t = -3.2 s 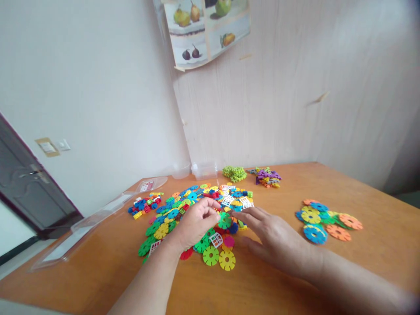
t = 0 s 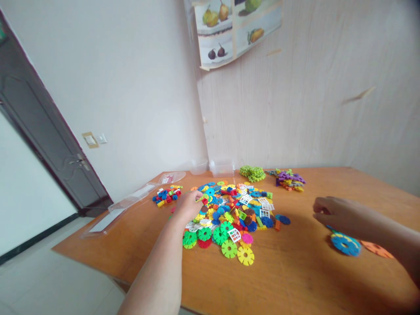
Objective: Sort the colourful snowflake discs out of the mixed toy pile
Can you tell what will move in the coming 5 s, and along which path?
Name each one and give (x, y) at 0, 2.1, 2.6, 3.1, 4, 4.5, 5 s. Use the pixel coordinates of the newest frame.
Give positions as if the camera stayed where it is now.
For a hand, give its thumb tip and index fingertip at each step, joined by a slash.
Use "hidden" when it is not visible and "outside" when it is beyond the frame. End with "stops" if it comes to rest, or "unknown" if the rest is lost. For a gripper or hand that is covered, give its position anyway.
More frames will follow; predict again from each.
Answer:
small red building block: (205, 201) (161, 204) (162, 204) (163, 203) hidden hidden hidden
small red building block: hidden hidden hidden hidden (231, 191) (206, 184) (163, 204)
left hand: (201, 204)/(203, 198) (162, 209)/(162, 208) (163, 208)/(160, 208) (162, 206)/(160, 204) (231, 194)/(231, 194) (208, 187)/(209, 185) (163, 206)/(164, 206)
right hand: (319, 215)/(320, 216) (270, 218)/(266, 218) unknown

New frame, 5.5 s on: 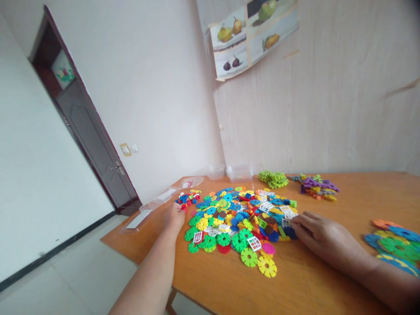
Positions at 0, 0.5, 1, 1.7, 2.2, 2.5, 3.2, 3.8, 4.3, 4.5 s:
left hand: (183, 210)/(182, 212) (179, 211)/(183, 213) (185, 211)/(187, 211) (197, 205)/(201, 210) (205, 195)/(211, 199) (212, 188)/(220, 194) (235, 180)/(244, 189) (231, 194)/(229, 191) (238, 204)/(240, 205) (242, 206)/(242, 206)

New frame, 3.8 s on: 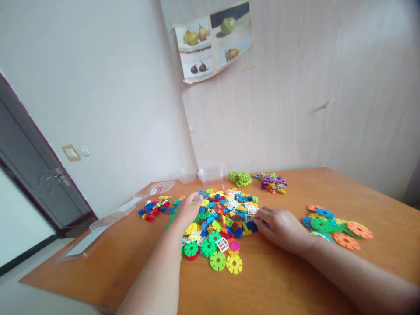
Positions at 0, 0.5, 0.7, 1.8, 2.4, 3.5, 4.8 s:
yellow snowflake disc: hidden (206, 205) (210, 207) (249, 222) (289, 206) hidden (304, 213)
yellow snowflake disc: hidden hidden hidden hidden hidden (213, 209) (251, 228)
left hand: (202, 198)/(200, 194) (209, 207)/(211, 207) (213, 208)/(213, 208) (245, 214)/(242, 207) (213, 194)/(211, 193) (213, 212)/(215, 208) (253, 220)/(244, 217)
right hand: (258, 220)/(259, 226) (255, 226)/(258, 233) (257, 228)/(259, 235) (249, 235)/(241, 211) (289, 210)/(285, 202) (301, 210)/(306, 209) (255, 238)/(247, 223)

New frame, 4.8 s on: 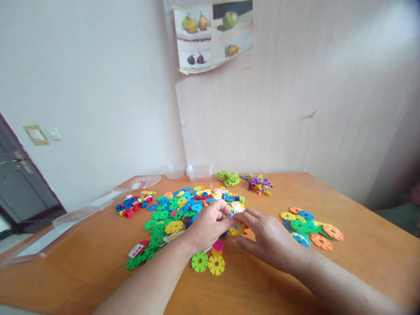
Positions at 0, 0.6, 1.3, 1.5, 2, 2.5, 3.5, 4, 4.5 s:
yellow snowflake disc: (236, 228) (276, 209) (287, 213) (286, 213) (288, 214) (291, 216) hidden hidden hidden
blue snowflake disc: hidden (196, 207) (197, 208) (195, 207) (198, 200) (228, 217) (269, 212) (290, 214) hidden
left hand: (238, 220)/(230, 217) (196, 196)/(195, 195) (198, 211)/(200, 206) (198, 209)/(199, 208) (196, 197)/(198, 198) (226, 214)/(225, 208) (198, 198)/(198, 196) (181, 216)/(180, 210) (178, 215)/(179, 215)
right hand: (239, 238)/(233, 223) (273, 213)/(272, 207) (287, 215)/(294, 215) (286, 215)/(294, 217) (277, 209)/(281, 207) (239, 234)/(230, 209) (265, 215)/(265, 211) (287, 215)/(291, 217) (284, 210)/(290, 212)

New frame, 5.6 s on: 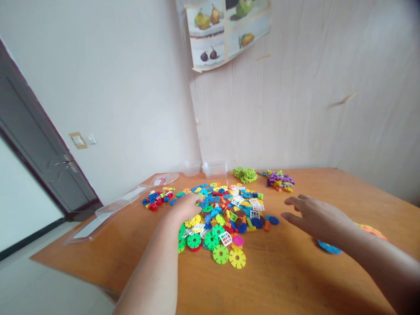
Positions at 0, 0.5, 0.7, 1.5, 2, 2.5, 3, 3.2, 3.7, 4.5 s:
blue snowflake disc: (203, 204) (207, 199) (223, 201) (267, 222) (312, 211) hidden hidden hidden hidden (327, 212)
blue snowflake disc: hidden hidden hidden hidden hidden hidden (208, 207) (208, 207) (226, 201) (272, 220)
left hand: (199, 211)/(203, 205) (202, 199)/(203, 204) (218, 201)/(219, 201) (251, 221)/(248, 212) (215, 188)/(213, 189) (208, 201)/(207, 199) (206, 209)/(207, 203) (204, 205)/(205, 206) (221, 198)/(222, 196) (244, 212)/(242, 206)
right hand: (284, 213)/(286, 205) (282, 212)/(283, 205) (274, 215)/(269, 204) (268, 228)/(262, 219) (312, 215)/(313, 212) (317, 211)/(326, 214) (319, 209)/(326, 214) (319, 208)/(326, 212) (295, 196)/(294, 197) (274, 226)/(267, 219)

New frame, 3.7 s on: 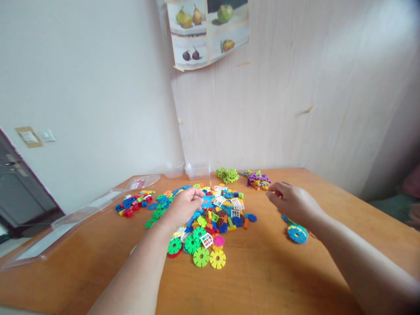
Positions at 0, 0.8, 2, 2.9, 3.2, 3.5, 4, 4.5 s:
blue snowflake disc: (207, 202) (250, 218) (291, 208) (294, 211) (294, 211) (294, 211) hidden hidden
green snowflake disc: hidden hidden hidden (223, 217) (232, 225) (240, 221) (269, 204) (290, 204)
left hand: (203, 199)/(204, 198) (225, 212)/(223, 207) (189, 212)/(189, 212) (220, 211)/(219, 209) (235, 216)/(228, 216) (232, 217)/(228, 214) (196, 199)/(195, 198) (189, 215)/(191, 209)
right hand: (270, 194)/(270, 196) (252, 224)/(247, 217) (289, 211)/(292, 211) (240, 228)/(232, 209) (236, 235)/(228, 216) (242, 229)/(235, 216) (266, 207)/(265, 202) (286, 207)/(290, 206)

